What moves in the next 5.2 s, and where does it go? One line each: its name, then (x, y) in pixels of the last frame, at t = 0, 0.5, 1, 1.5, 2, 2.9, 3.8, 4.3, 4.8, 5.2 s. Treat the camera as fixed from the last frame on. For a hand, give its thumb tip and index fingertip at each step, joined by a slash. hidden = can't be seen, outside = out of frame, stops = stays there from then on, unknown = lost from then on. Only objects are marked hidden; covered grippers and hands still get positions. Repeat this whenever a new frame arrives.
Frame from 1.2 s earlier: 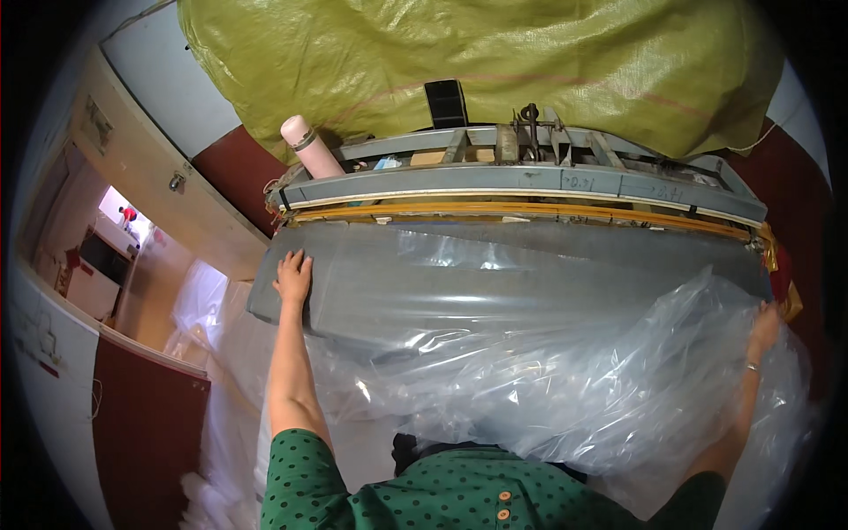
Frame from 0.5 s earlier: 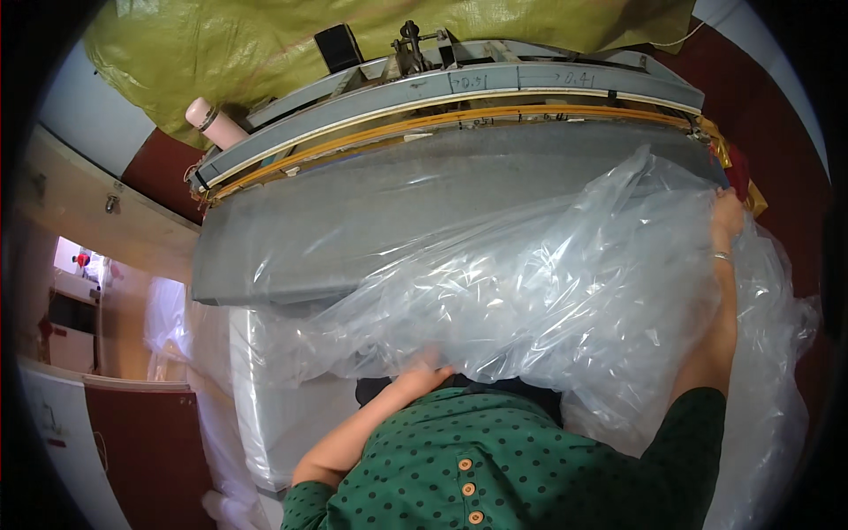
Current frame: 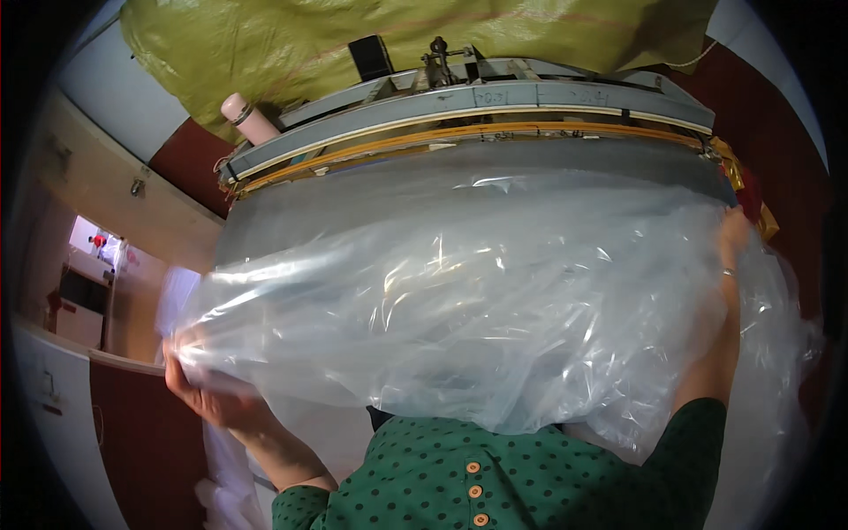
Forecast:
clear plastic sheet: (490, 311) (473, 304) (457, 274) (432, 294) (438, 303) (443, 266) (462, 295) (480, 285) (500, 251) (509, 246)
left hand: (186, 377)/(176, 338) (223, 347)/(220, 333) (268, 245)/(258, 205) (252, 237)/(255, 231) (269, 269)/(275, 275) (267, 197)/(267, 198) (297, 201)/(294, 200) (279, 193)/(278, 194) (229, 217)/(228, 220) (231, 209)/(233, 212)
right hand: (730, 206)/(734, 213) (734, 213)/(738, 218) (738, 221)/(740, 226) (741, 228)/(743, 231) (742, 233)/(746, 235) (751, 252)/(755, 251) (770, 339)/(771, 336) (780, 295)/(780, 297) (731, 184)/(731, 190) (710, 156)/(711, 162)

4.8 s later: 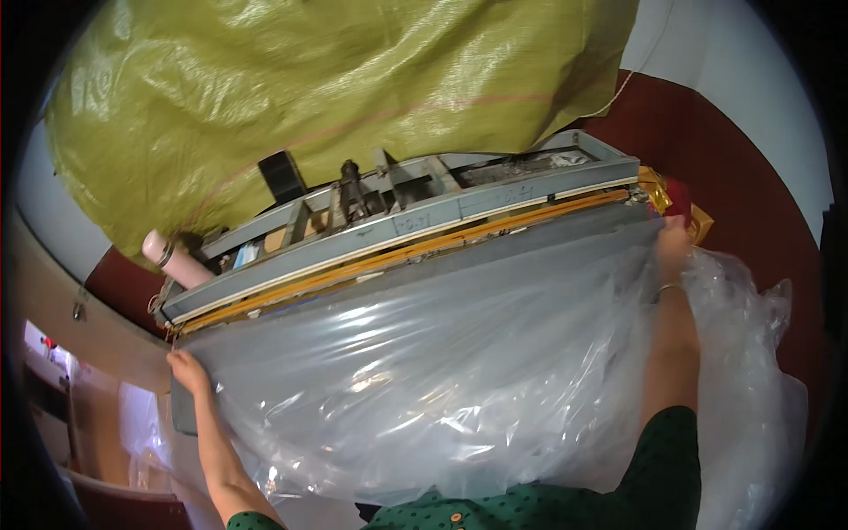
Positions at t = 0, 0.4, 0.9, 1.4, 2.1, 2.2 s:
clear plastic sheet: (457, 371) (464, 357) (467, 351) (450, 353) (456, 373) (457, 373)
left hand: (180, 351)/(180, 353) (180, 335)/(182, 337) (183, 322)/(187, 328) (171, 335)/(171, 338) (166, 379)/(163, 373) (169, 384)/(166, 378)
right hand: (672, 218)/(672, 223) (648, 198)/(649, 202) (643, 195)/(648, 201) (646, 194)/(647, 195) (589, 444)/(577, 402) (573, 458)/(560, 412)

